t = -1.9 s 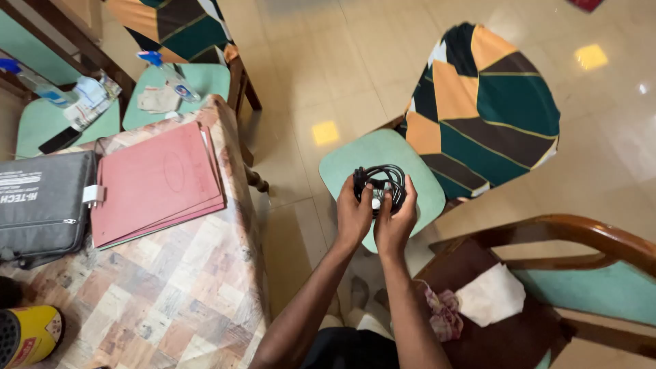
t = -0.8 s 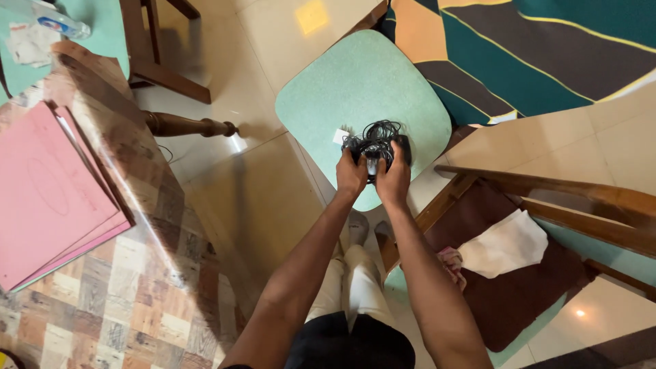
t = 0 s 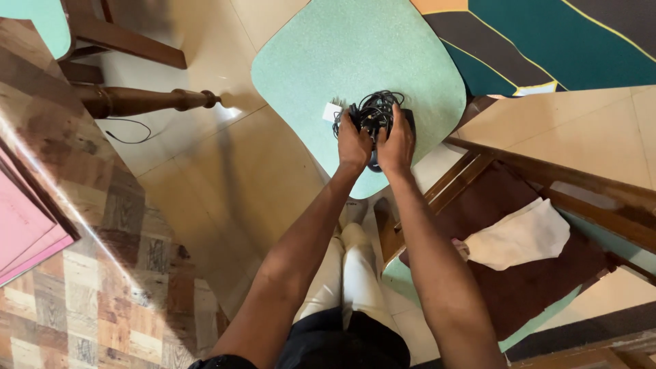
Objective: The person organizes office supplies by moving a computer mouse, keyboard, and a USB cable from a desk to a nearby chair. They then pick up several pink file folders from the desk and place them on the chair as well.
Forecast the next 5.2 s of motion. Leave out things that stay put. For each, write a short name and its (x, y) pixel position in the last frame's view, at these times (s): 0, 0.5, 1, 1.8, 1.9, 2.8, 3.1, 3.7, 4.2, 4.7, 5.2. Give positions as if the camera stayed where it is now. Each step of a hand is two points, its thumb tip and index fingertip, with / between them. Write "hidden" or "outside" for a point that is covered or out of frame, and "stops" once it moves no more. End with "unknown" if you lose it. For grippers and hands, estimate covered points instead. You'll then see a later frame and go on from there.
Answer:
bundle of black wired mice and cables: (375, 121) (373, 116) (360, 114) (360, 114) (360, 114) (360, 114) (360, 114) hidden hidden hidden hidden
left hand: (364, 128)/(348, 108) (368, 130)/(349, 103) (333, 167)/(321, 134) (125, 349)/(54, 330) outside outside outside outside outside outside outside
right hand: (383, 128)/(397, 102) (379, 129)/(389, 104) (361, 168)/(367, 143) (181, 321)/(155, 284) (126, 348)/(91, 314) outside outside outside outside outside outside

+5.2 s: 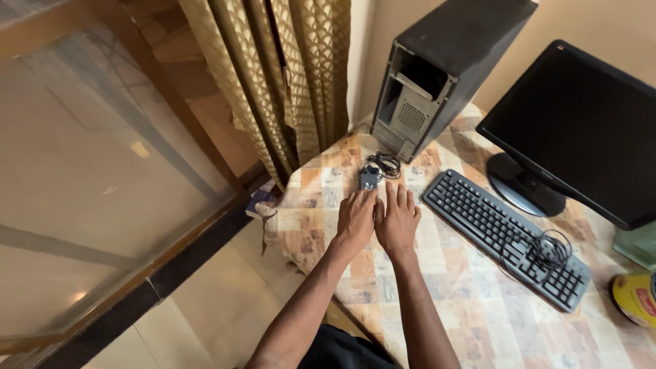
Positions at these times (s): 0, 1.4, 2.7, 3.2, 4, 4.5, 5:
black power adapter with cord: (374, 174) (374, 176) (370, 175) (371, 173) (362, 182) (360, 184) (357, 187)
left hand: (373, 204)/(376, 190) (359, 199)/(361, 186) (363, 205)/(352, 178) (367, 205)/(357, 175) (361, 196)/(353, 172) (352, 202)/(345, 172) (350, 203)/(351, 181)
right hand: (379, 201)/(389, 182) (364, 197)/(373, 183) (372, 185)/(383, 169) (374, 176)/(384, 161) (367, 193)/(379, 174) (360, 193)/(373, 181) (362, 196)/(371, 179)

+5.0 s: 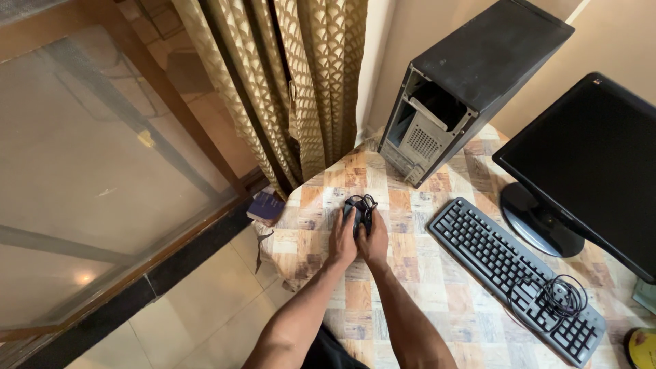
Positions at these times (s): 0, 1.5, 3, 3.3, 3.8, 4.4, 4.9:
black power adapter with cord: (359, 211) (393, 214) (468, 254) (478, 279) (489, 323) outside outside
left hand: (350, 230)/(352, 206) (384, 231)/(388, 208) (451, 271)/(465, 246) (457, 291)/(478, 267) (466, 330)/(491, 310) outside outside
right hand: (362, 225)/(373, 207) (399, 229)/(415, 210) (466, 271)/(498, 262) (474, 293)/(510, 289) (481, 335)/(520, 341) outside outside

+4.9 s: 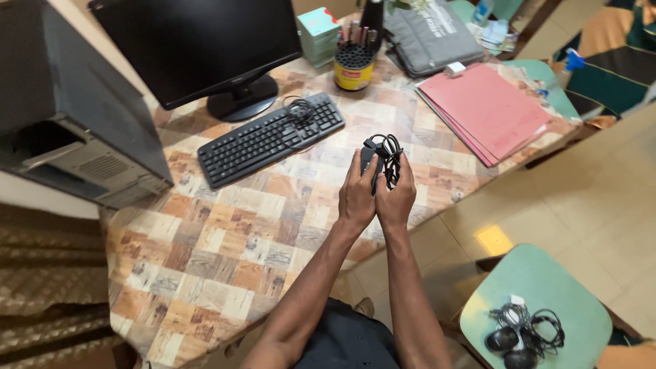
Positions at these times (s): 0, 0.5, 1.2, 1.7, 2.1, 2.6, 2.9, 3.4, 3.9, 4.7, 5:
black power adapter with cord: (379, 161) (430, 167) (517, 194) (585, 228) (617, 270) (618, 320) (612, 338) (581, 347) (547, 341) (516, 336) (522, 334)
left hand: (375, 181)/(374, 154) (430, 190)/(434, 158) (516, 215)/(529, 185) (585, 239)/(605, 217) (621, 279)/(643, 262) (631, 329)/(649, 316) (627, 348)/(645, 337) (591, 355)/(608, 348) (550, 346)/(565, 342) (527, 351)/(538, 346) (536, 349)/(546, 343)
right hand: (383, 174)/(402, 152) (436, 180)/(462, 161) (526, 206)/(560, 196) (590, 237)/(630, 239) (620, 279)/outside (626, 327)/outside (621, 346)/(654, 362) (590, 354)/outside (552, 346)/(575, 361) (532, 351)/(553, 367) (540, 349)/(563, 363)

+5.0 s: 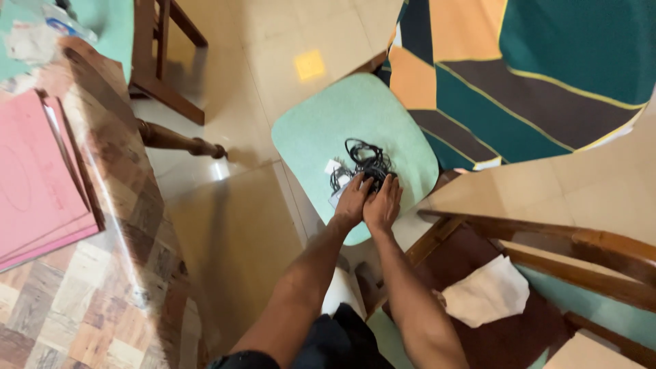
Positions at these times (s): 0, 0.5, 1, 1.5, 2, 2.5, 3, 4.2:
left hand: (373, 195)/(370, 178) (349, 168)/(343, 149) (283, 170)/(267, 144) (216, 220)/(199, 196) (91, 295)/(51, 276) outside outside outside
right hand: (373, 193)/(390, 175) (353, 165)/(366, 142) (292, 166)/(298, 137) (232, 203)/(235, 177) (104, 265)/(92, 233) outside outside outside

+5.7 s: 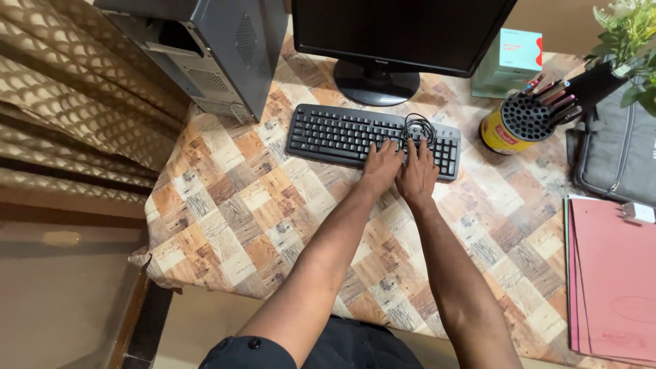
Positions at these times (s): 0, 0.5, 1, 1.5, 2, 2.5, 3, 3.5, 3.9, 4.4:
coiled black keyboard USB cable: (417, 132) (417, 132) (412, 145) (400, 156) (392, 182) (394, 188) (393, 165) (395, 141) (405, 136) (405, 136)
left hand: (394, 166)/(399, 154) (394, 159)/(402, 139) (389, 167)/(401, 139) (386, 180)/(391, 159) (382, 203)/(381, 183) (382, 206)/(384, 192) (377, 172)/(386, 153) (379, 147)/(363, 124) (354, 134)/(336, 123) (320, 127)/(297, 121)
right hand: (399, 164)/(411, 139) (399, 166)/(414, 133) (403, 166)/(406, 157) (395, 179)/(399, 165) (393, 205)/(393, 189) (396, 203)/(397, 200) (401, 170)/(403, 160) (404, 141)/(408, 130) (406, 143)/(441, 131) (406, 145)/(454, 137)

